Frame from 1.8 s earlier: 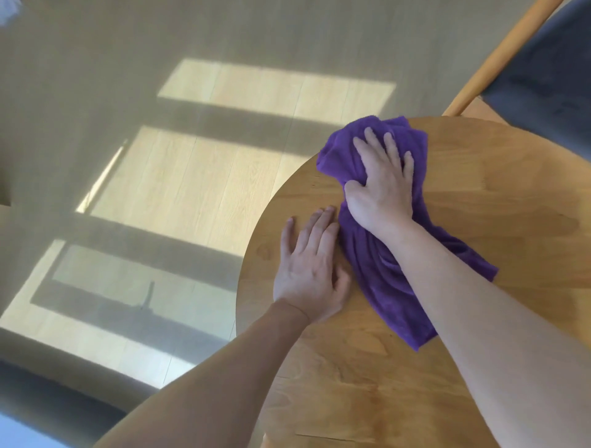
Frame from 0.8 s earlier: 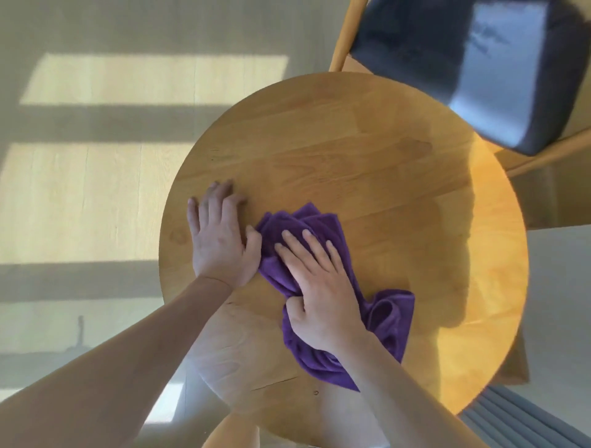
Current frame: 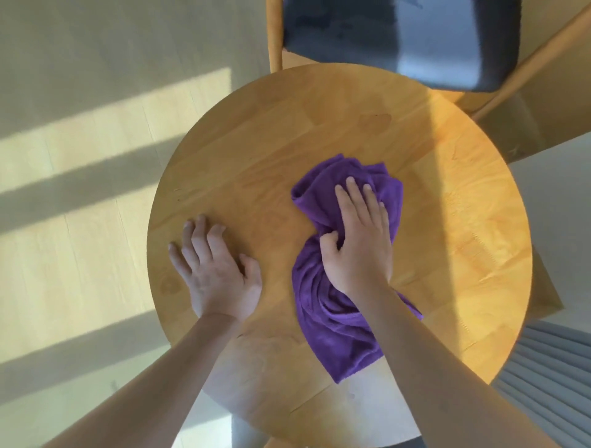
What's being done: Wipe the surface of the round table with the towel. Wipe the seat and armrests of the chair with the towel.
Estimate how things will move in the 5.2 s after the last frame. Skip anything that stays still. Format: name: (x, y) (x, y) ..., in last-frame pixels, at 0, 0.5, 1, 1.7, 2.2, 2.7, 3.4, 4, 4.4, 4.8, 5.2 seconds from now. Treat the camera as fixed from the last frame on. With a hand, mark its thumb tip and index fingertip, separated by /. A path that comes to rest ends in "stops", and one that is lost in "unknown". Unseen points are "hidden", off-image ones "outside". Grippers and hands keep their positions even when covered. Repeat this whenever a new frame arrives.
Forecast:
purple towel: (344, 263) (309, 253) (294, 263) (211, 240) (221, 158) (261, 114) (331, 64) outside outside (423, 39) (410, 25)
left hand: (241, 257)/(222, 233) (241, 257)/(222, 232) (227, 268)/(226, 231) (165, 243)/(159, 234) (188, 132)/(185, 116) (231, 85)/(231, 93) (331, 15)/(328, 13) outside outside outside outside
right hand: (334, 233)/(342, 188) (295, 219)/(277, 180) (283, 229)/(308, 188) (210, 178)/(257, 168) (249, 126)/(292, 112) (301, 84)/(336, 73) (379, 61)/(397, 62) outside/(513, 11) (498, 2)/(493, 48) (472, 34)/(500, 59) (422, 20)/(458, 31)

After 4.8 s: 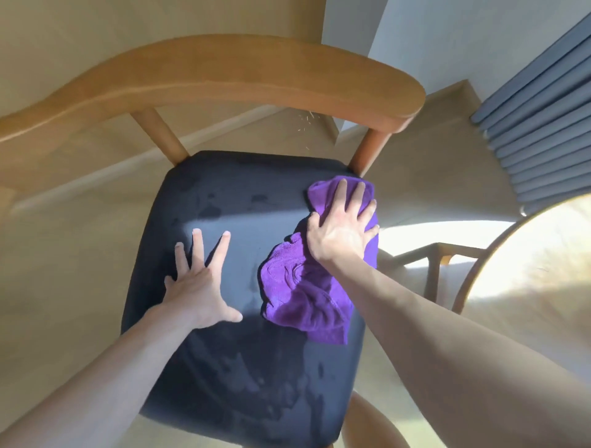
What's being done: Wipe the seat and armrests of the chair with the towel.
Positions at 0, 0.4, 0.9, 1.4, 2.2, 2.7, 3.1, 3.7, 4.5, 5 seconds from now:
purple towel: (319, 268) (316, 291) (327, 281) (322, 284) (321, 285) (329, 277) (334, 263) (334, 249) (337, 263) (336, 252)
left hand: (243, 316)/(223, 230) (243, 319)/(223, 231) (243, 317)/(222, 231) (241, 297)/(231, 228) (258, 276)/(270, 195) stops
right hand: (317, 215)/(344, 183) (305, 274)/(312, 229) (364, 217)/(375, 196) (319, 268)/(313, 225) (353, 238)/(343, 222) (346, 240)/(333, 230) (331, 215)/(335, 200) (301, 223)/(298, 198) (344, 235)/(329, 198) (309, 219)/(316, 190)

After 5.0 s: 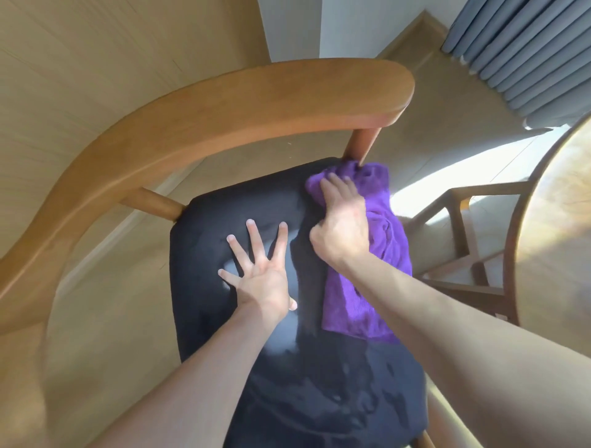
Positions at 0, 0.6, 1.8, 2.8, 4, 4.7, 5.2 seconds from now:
purple towel: (365, 254) (357, 252) (348, 248) (347, 241) (342, 269) (320, 267) (324, 282)
left hand: (298, 302)/(279, 223) (295, 304)/(279, 231) (295, 305)/(278, 224) (292, 306)/(277, 223) (250, 330)/(217, 250) stops
right hand: (327, 232)/(321, 198) (310, 263)/(294, 235) (320, 182)/(310, 130) (313, 190)/(304, 169) (302, 231)/(292, 226) (278, 220)/(271, 195) (278, 268)/(268, 261)

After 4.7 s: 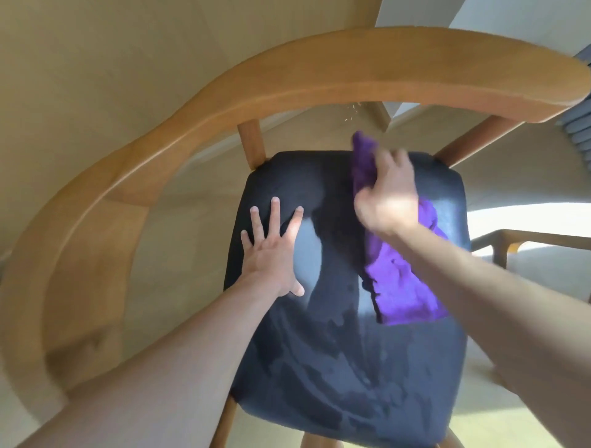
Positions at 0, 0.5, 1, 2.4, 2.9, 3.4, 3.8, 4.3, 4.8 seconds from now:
purple towel: (397, 248) (402, 261) (399, 270) (392, 250) (393, 244) (366, 224) (382, 234) (381, 235) (365, 216)
left hand: (298, 291)/(296, 205) (298, 291)/(296, 205) (300, 290)/(296, 205) (298, 289)/(294, 206) (298, 289)/(294, 209) (298, 290)/(295, 206) (301, 289)/(282, 204) (303, 289)/(264, 203) (302, 287)/(264, 208)
right hand: (372, 190)/(367, 166) (361, 234)/(345, 227) (339, 282)/(326, 247) (334, 256)/(312, 244) (325, 236)/(310, 223) (320, 177)/(311, 148) (320, 210)/(315, 214) (301, 246)/(301, 248) (308, 200)/(289, 174)

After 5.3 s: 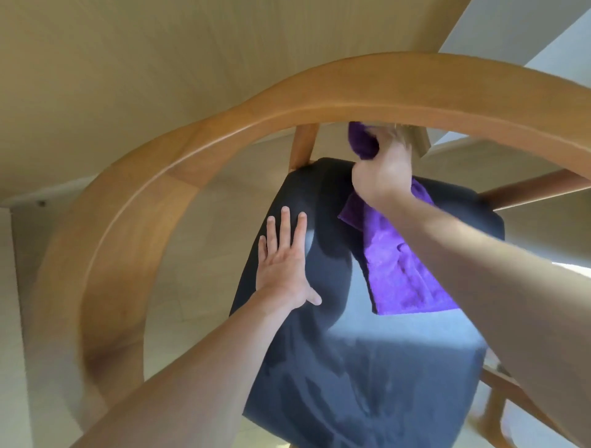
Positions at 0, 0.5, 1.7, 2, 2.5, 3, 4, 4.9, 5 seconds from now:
purple towel: (397, 236) (401, 243) (377, 224) (369, 223) (379, 236) (358, 229) (362, 226) (379, 252) (382, 263)
left hand: (317, 298)/(297, 211) (324, 297)/(300, 220) (294, 278)/(285, 214) (290, 311)/(285, 225) (291, 312)/(284, 227) stops
right hand: (367, 163)/(356, 143) (326, 234)/(305, 228) (297, 204)/(304, 178) (295, 205)/(292, 176) (322, 235)/(306, 210) (279, 236)/(267, 218) (277, 216)/(288, 184) (319, 269)/(316, 221) (323, 295)/(311, 263)

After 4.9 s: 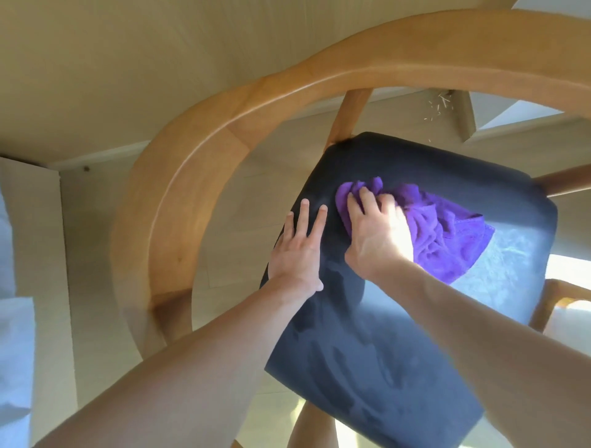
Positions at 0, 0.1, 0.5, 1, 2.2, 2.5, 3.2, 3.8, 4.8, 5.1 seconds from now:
purple towel: (420, 229) (423, 240) (432, 242) (452, 233) (528, 276) (472, 284) (460, 288) (580, 367) (583, 295) (543, 313)
left hand: (321, 283)/(323, 201) (320, 283)/(322, 202) (315, 279)/(330, 225) (327, 308)/(328, 229) (334, 310)/(353, 234) (332, 310)/(352, 234) (329, 310)/(348, 234) (370, 299)/(389, 238) (425, 306)/(445, 225) (424, 306)/(444, 225)
right hand: (356, 242)/(356, 194) (359, 268)/(347, 236) (355, 261)/(356, 203) (401, 239)/(401, 205) (451, 266)/(463, 249) (373, 330)/(365, 300) (364, 343)/(355, 318) (575, 358)/(551, 336) outside (500, 314)/(497, 288)

